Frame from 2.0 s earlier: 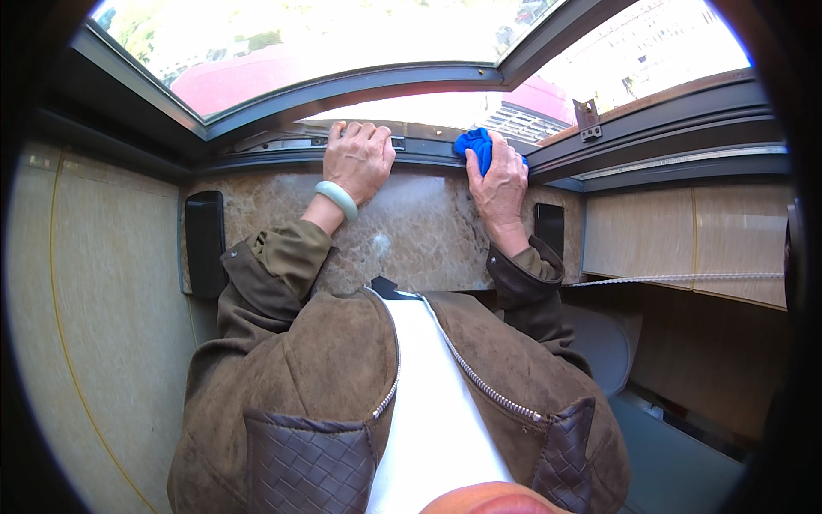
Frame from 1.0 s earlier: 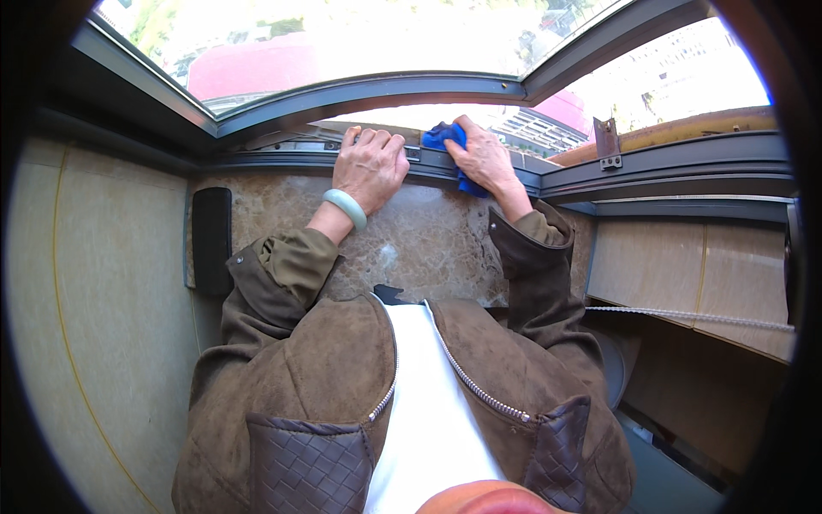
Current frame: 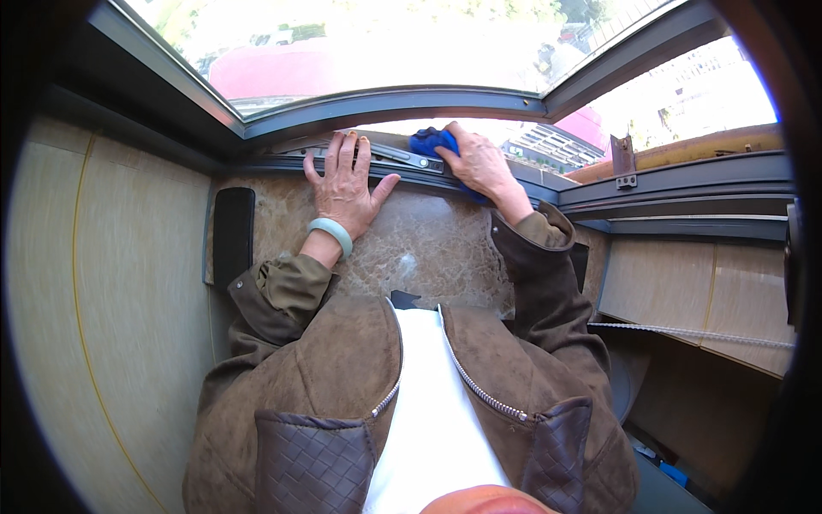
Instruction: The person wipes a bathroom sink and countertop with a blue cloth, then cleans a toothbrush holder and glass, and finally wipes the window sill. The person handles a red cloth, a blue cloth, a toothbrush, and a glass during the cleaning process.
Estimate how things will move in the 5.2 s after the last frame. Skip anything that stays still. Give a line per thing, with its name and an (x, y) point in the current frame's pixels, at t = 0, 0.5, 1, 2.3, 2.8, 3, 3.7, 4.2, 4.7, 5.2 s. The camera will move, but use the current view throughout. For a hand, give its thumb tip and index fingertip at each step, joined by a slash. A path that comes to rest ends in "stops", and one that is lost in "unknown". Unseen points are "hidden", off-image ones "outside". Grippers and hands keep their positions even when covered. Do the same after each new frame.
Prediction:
blue cleaning cloth: (438, 145) (408, 141) (389, 96) (311, 110) (316, 116) (480, 102) (351, 112) (389, 107) (521, 115) (446, 129)
left hand: (395, 177)/(363, 139) (397, 177)/(364, 139) (389, 176)/(361, 141) (315, 159)/(281, 140) (330, 156)/(297, 133) (364, 150)/(334, 115) (334, 152)/(305, 125) (358, 147)/(354, 116) (397, 149)/(404, 136) (393, 149)/(404, 129)
right hand: (440, 148)/(451, 134) (412, 145)/(420, 126) (386, 126)/(372, 99) (321, 134)/(302, 103) (332, 134)/(320, 106) (482, 112)/(487, 88) (348, 135)/(335, 104) (401, 123)/(386, 93) (527, 131)/(535, 100) (461, 145)/(456, 119)

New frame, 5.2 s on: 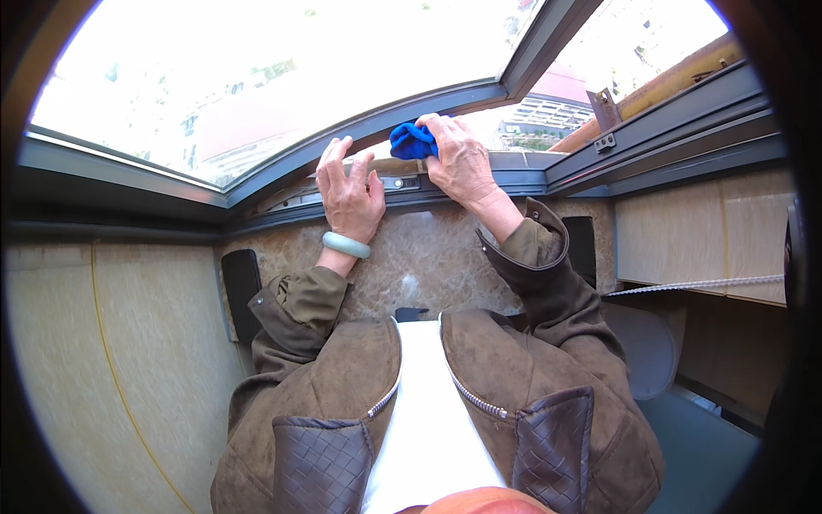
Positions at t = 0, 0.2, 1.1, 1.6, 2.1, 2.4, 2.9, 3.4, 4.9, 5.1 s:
blue cleaning cloth: (414, 141) (403, 165) (444, 120) (375, 130) (269, 172) (269, 174) (380, 123) (481, 95) (390, 134) (492, 104)
left hand: (369, 175)/(372, 154) (368, 174)/(371, 154) (369, 173)/(372, 159) (368, 174)/(365, 158) (251, 189)/(238, 170) (255, 191)/(241, 176) (354, 149)/(341, 133) (450, 143)/(453, 94) (348, 192)/(303, 154) (387, 187)/(352, 144)
right hand: (433, 153)/(419, 128) (420, 169)/(406, 146) (468, 117)/(450, 96) (397, 139)/(380, 112) (300, 167)/(269, 145) (288, 174)/(268, 162) (410, 106)/(408, 93) (461, 98)/(499, 77) (382, 162)/(353, 136) (479, 115)/(471, 91)

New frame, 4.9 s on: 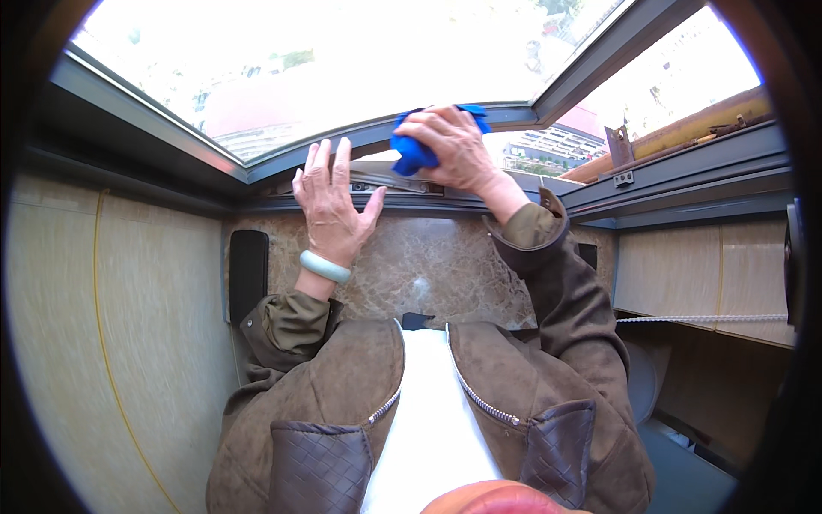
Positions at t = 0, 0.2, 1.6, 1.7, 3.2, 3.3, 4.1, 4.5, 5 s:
blue cleaning cloth: (424, 139) (523, 128) (384, 197) (394, 194) (450, 201) (452, 200) (521, 204) (475, 201) (465, 121)
left hand: (373, 188)/(338, 142) (411, 190)/(386, 141) (351, 227)/(299, 178) (354, 228)/(294, 179) (432, 216)/(415, 175) (435, 215)/(417, 175) (501, 178)/(495, 173) (489, 194)/(477, 159) (472, 137)/(486, 105)
right hand: (410, 164)/(388, 134) (508, 135)/(506, 112) (358, 217)/(338, 184) (372, 212)/(352, 176) (426, 220)/(438, 176) (430, 219)/(442, 176) (485, 210)/(498, 182) (491, 178)/(493, 158) (467, 199)/(484, 179)

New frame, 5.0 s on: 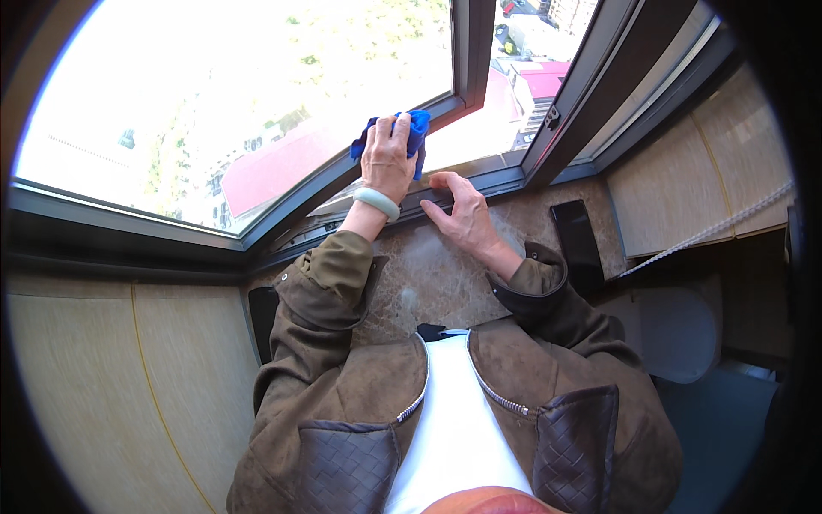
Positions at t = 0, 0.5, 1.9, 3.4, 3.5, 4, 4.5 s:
blue cleaning cloth: (398, 136) (441, 120) (355, 154) (327, 63) (311, 46) (332, 113) (428, 132)
left hand: (413, 146)/(407, 114) (439, 139)/(446, 101) (372, 170)/(353, 148) (336, 148)/(305, 107) (342, 143)/(314, 100) (335, 198)/(319, 161) (358, 231)/(335, 208)
right hand: (426, 205)/(436, 180) (428, 204)/(434, 182) (386, 167)/(378, 153) (318, 109)/(274, 110) (305, 91)/(261, 84) (330, 145)/(283, 141) (419, 123)/(419, 104)

